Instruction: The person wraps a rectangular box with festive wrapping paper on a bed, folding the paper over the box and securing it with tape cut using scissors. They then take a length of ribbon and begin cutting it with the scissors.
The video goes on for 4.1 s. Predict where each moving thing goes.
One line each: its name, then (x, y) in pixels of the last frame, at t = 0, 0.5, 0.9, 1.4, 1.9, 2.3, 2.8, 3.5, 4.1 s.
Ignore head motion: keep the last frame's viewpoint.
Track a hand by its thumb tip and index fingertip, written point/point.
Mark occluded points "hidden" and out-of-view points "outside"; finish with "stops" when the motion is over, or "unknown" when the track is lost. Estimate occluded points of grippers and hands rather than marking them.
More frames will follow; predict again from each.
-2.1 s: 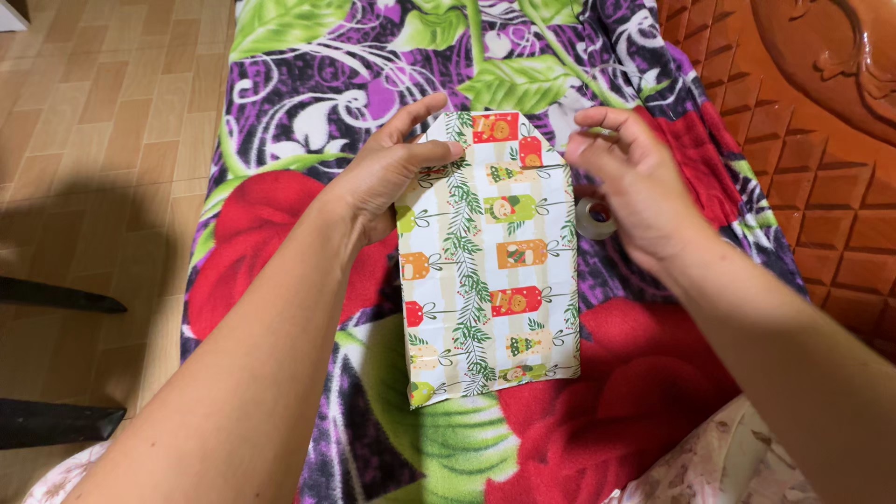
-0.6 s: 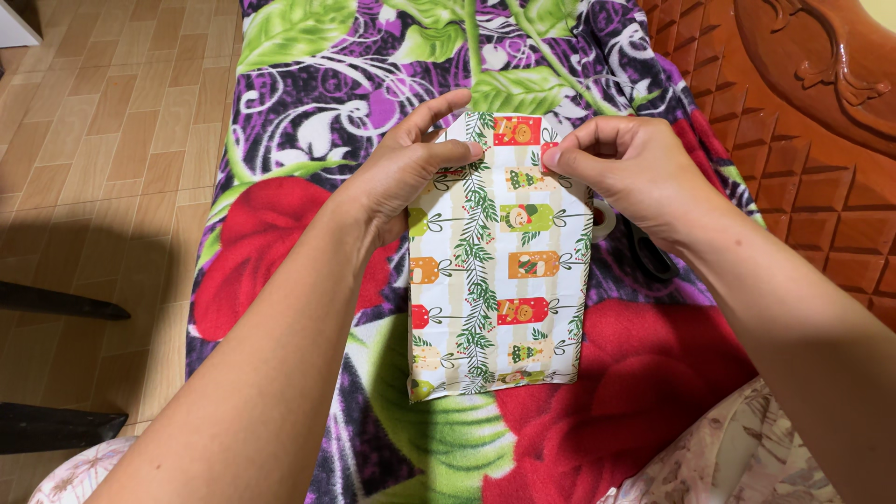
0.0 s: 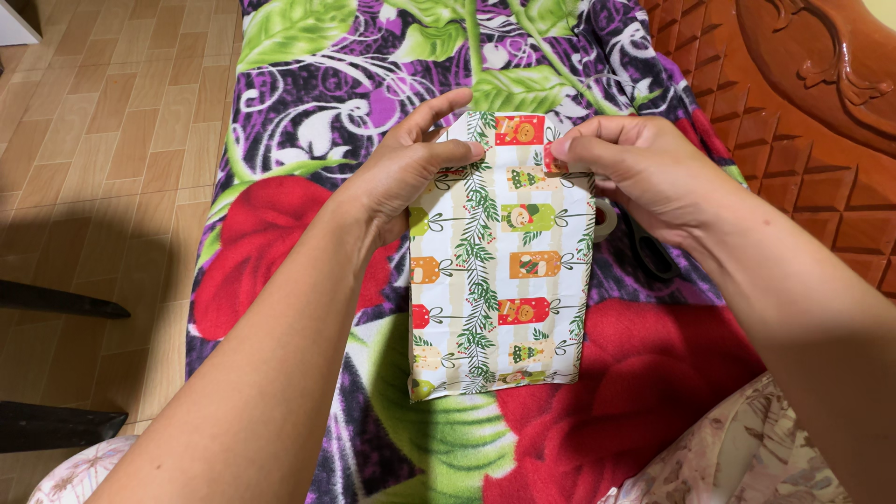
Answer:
box wrapped in festive paper: (500, 260) (498, 260) (501, 254) (517, 242) (516, 246) stops
left hand: (481, 153)/(472, 96) (476, 154)/(470, 97) (474, 150)/(466, 90) (497, 140)/(492, 79) (524, 146)/(522, 81) (533, 149)/(531, 77) (530, 151)/(542, 74) stops
right hand: (561, 149)/(558, 156) (575, 139)/(564, 146) (591, 133)/(576, 138) (565, 138)/(555, 148) (557, 138)/(551, 148) (557, 139)/(550, 146) (557, 141)/(561, 146) (550, 141)/(585, 111) (552, 153)/(529, 106)

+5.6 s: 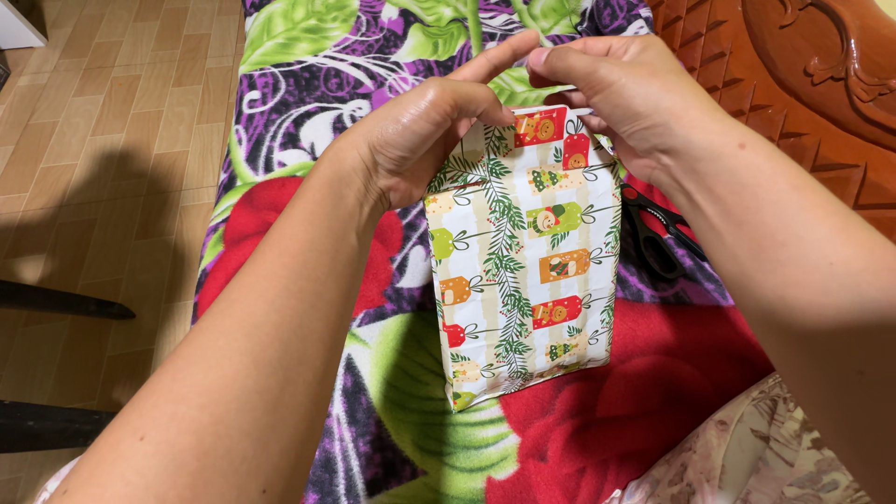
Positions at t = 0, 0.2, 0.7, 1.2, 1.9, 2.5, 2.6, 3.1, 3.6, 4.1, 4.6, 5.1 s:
box wrapped in festive paper: (525, 259) (525, 258) (519, 257) (515, 259) (516, 223) (503, 214) (501, 214) (506, 216) (503, 215) (507, 218) stops
left hand: (504, 122)/(539, 38) (507, 120)/(536, 37) (501, 45)/(547, 100) (459, 39)/(515, 109) (496, 153)/(501, 156) (464, 130)/(482, 145) (459, 129)/(483, 146) (428, 118)/(477, 137) (425, 116)/(477, 137) (457, 128)/(483, 145) (449, 128)/(478, 150) (448, 129)/(481, 148)
right hand: (539, 64)/(534, 72) (542, 61)/(537, 76) (557, 75)/(545, 85) (571, 78)/(563, 81) (580, 121)/(590, 87) (599, 123)/(587, 134) (595, 124)/(585, 133) (465, 141)/(464, 159) (464, 139)/(463, 158) (467, 140)/(461, 158) (461, 152)/(514, 177) (480, 154)/(496, 171)

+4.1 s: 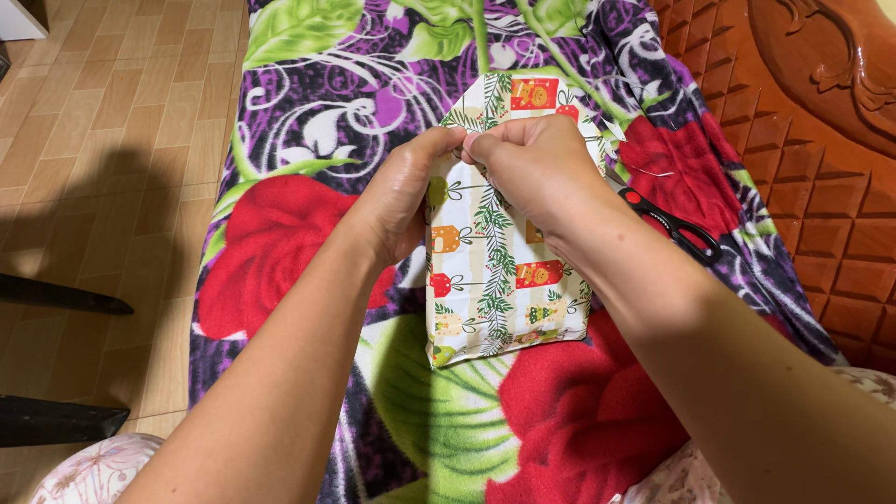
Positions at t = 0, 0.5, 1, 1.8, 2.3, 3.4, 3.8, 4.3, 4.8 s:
left hand: (461, 131)/(486, 147) (452, 131)/(481, 153) (451, 132)/(484, 151) (484, 86)/(503, 89) (415, 48)/(486, 46) (473, 115)/(490, 128) (483, 107)/(480, 129) (494, 95)/(513, 105) (502, 95)/(520, 109)
right hand: (470, 143)/(464, 161) (464, 154)/(516, 180) (483, 157)/(499, 174) (556, 83)/(542, 99) (558, 117)/(529, 133) (589, 72)/(567, 79) (575, 98)/(571, 80) (603, 53)/(593, 72) (580, 95)/(574, 105)

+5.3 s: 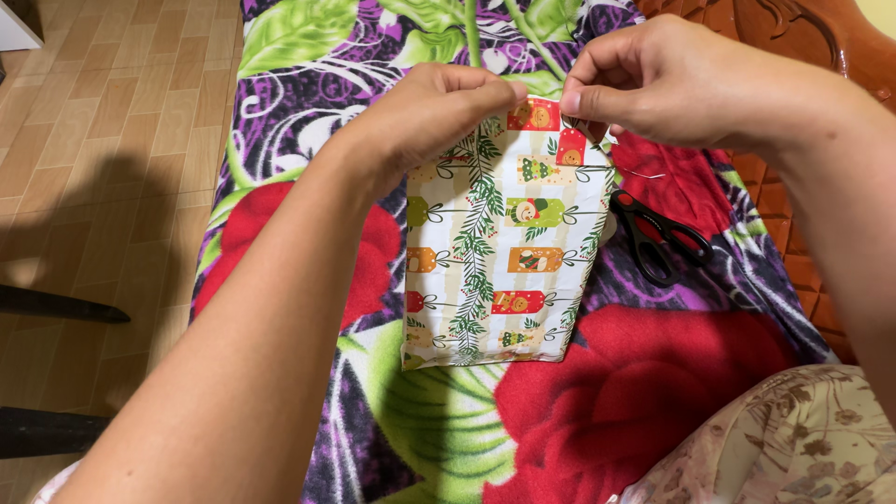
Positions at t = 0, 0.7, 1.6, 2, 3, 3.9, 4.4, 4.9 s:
box wrapped in festive paper: (501, 235) (496, 234) (493, 233) (493, 232) (484, 239) (476, 253) (479, 268) (489, 276)
roll of clear tape: (605, 227) (605, 227) (605, 227) (605, 227) (605, 227) (605, 227) (595, 223) (571, 160)
left hand: (524, 94)/(525, 123) (543, 107)/(528, 116) (539, 104)/(523, 119) (536, 106)/(524, 116) (429, 152)/(441, 159) (399, 156)/(422, 161) (415, 195)/(412, 179) (503, 146)/(511, 133)
right hand: (569, 109)/(569, 115) (565, 103)/(600, 83) (553, 112)/(557, 103) (552, 99)/(547, 103) (521, 244)/(507, 234) (524, 222)/(536, 210) (581, 247)/(597, 230) (567, 192)/(568, 172)

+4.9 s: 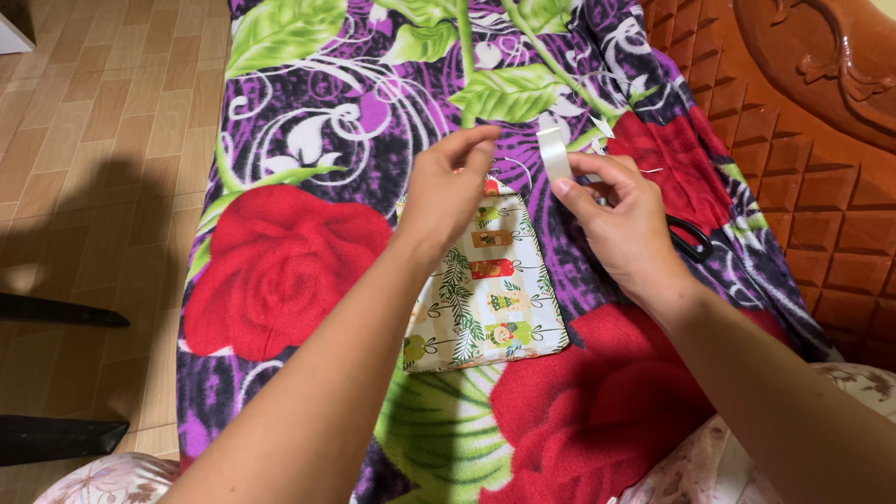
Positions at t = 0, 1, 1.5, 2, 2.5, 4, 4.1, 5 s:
roll of clear tape: (556, 158) (530, 228) (534, 220) (517, 193) (513, 223) (478, 237) (484, 238) (485, 239)
black and red scissors: (675, 231) (675, 231) (675, 231) (675, 231) (675, 231) (632, 165) (633, 165) (639, 149)
left hand: (492, 143)/(501, 129) (554, 72)/(554, 96) (497, 40)/(546, 95) outside/(520, 70) (483, 11)/(534, 66) (460, 21)/(511, 119) (465, 23)/(514, 122) (453, 20)/(513, 97)
right hand: (559, 188)/(560, 168) (535, 173)/(518, 227) (535, 165)/(517, 218) (520, 199)/(506, 210) (521, 189)/(524, 236) (680, 209)/(633, 167) (672, 200)/(629, 164) (685, 202)/(644, 159)

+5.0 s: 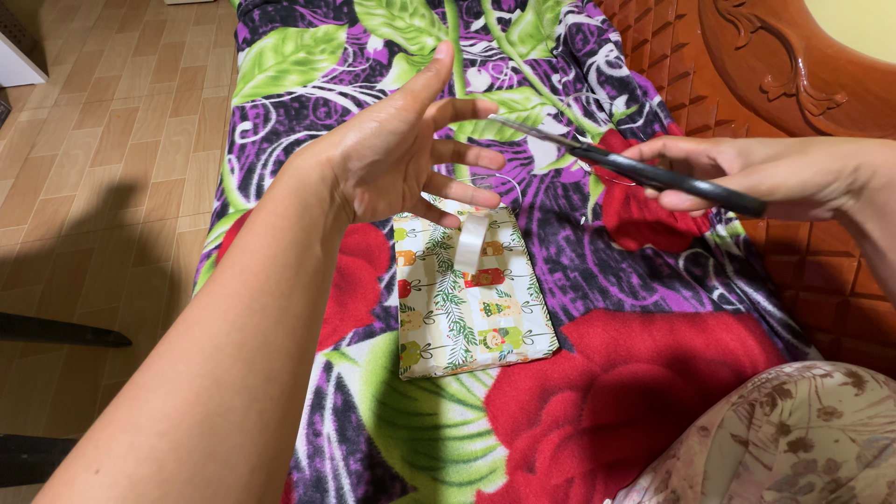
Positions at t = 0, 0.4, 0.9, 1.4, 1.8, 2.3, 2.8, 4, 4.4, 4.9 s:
roll of clear tape: (470, 242) (475, 224) (477, 223) (469, 166) (506, 179) (502, 199) (485, 207) (434, 208) (443, 209) (456, 215)
black and red scissors: (616, 162) (608, 184) (600, 180) (622, 165) (567, 130) (519, 140) (522, 149) (571, 223) (583, 203) (589, 201)
left hand: (442, 46)/(499, 115) (431, 29)/(497, 90) (437, 7)/(509, 86) outside/(434, 26) (438, 41)/(439, 47) (442, 58)/(444, 56) (461, 133)/(443, 71) (376, 17)/(400, 24) (389, 20)/(435, 37) (399, 20)/(450, 46)
right hand: (662, 212)/(625, 172) (669, 217)/(622, 188) (658, 223)/(620, 187) (670, 220)/(632, 175) (541, 189)/(556, 126) (505, 203)/(518, 158) (499, 202)/(507, 176) (578, 264)/(568, 229) (601, 249)/(584, 220) (611, 251)/(580, 213)

